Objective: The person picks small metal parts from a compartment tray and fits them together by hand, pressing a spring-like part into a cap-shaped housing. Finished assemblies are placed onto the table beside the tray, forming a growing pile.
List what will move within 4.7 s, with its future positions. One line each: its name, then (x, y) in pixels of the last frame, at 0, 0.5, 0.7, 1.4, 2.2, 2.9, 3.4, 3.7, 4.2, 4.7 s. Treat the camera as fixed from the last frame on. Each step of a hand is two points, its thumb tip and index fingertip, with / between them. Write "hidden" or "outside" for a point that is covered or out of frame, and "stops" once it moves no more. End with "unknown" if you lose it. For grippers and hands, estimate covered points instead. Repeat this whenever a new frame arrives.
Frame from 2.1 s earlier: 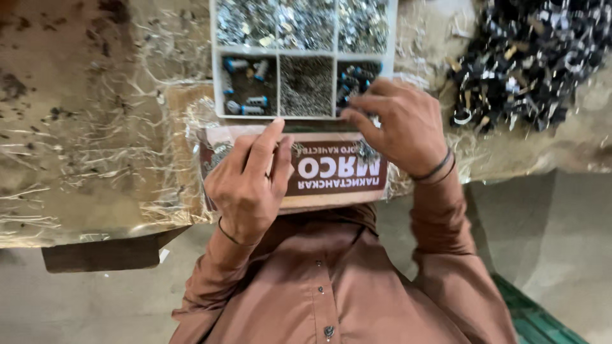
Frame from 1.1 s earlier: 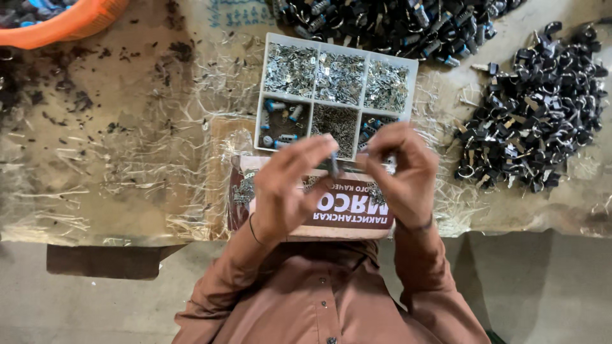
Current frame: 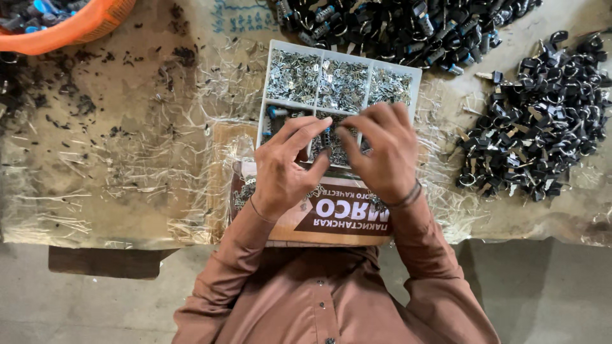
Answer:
small grey lock cylinder with blue cap: (326, 138) (327, 138) (326, 140) (328, 141) (325, 138) (333, 143) stops
left hand: (324, 152)/(326, 120) (327, 150)/(327, 121) (326, 150)/(328, 123) (330, 152)/(329, 125) (325, 150)/(321, 122) (333, 157)/(327, 128) (339, 158)/(329, 129) (338, 161)/(333, 127) (338, 159)/(334, 125) (334, 155)/(327, 125)
right hand: (335, 132)/(346, 124) (338, 137)/(343, 136) (337, 141)/(338, 135) (346, 131)/(355, 123) (349, 135)/(344, 134) (347, 135)/(357, 130) (351, 132)/(360, 128) (351, 134)/(362, 131) (344, 137)/(361, 134) (339, 128)/(347, 123)

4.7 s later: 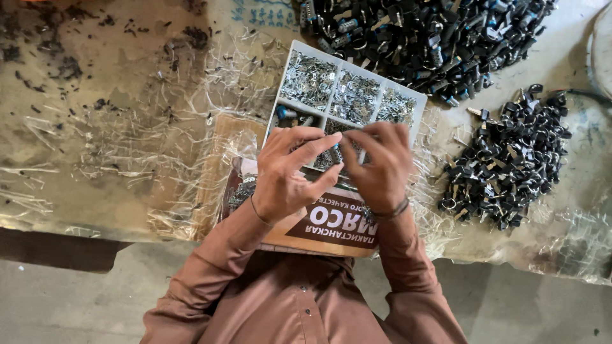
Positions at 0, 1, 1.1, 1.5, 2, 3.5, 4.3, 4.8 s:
left hand: (336, 166)/(336, 136) (336, 168)/(339, 138) (337, 168)/(339, 137) (340, 170)/(340, 140) (334, 167)/(336, 138) (332, 178)/(344, 156) (331, 164)/(334, 136) (334, 161)/(334, 134)
right hand: (340, 139)/(349, 135) (347, 156)/(348, 149) (346, 157)/(349, 150) (350, 156)/(349, 153) (350, 155)/(350, 153) (344, 174)/(343, 163) (350, 148)/(357, 144) (358, 135)/(365, 130)

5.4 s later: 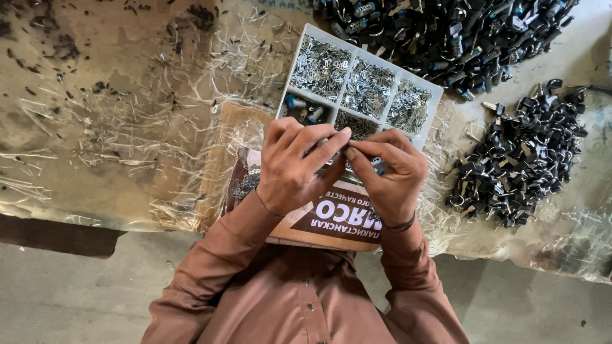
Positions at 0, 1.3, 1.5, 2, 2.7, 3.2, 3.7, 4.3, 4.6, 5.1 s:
left hand: (347, 155)/(347, 129) (339, 160)/(345, 131) (340, 160)/(346, 130) (342, 158)/(344, 129) (339, 169)/(340, 138) (338, 166)/(345, 142) stops
right hand: (353, 152)/(356, 145) (351, 153)/(353, 148) (350, 155)/(354, 148) (347, 154)/(352, 150) (354, 157)/(353, 156) (349, 159)/(353, 157) (358, 157)/(356, 159) (355, 159)/(355, 163) (355, 156)/(358, 158) (344, 164)/(353, 160)

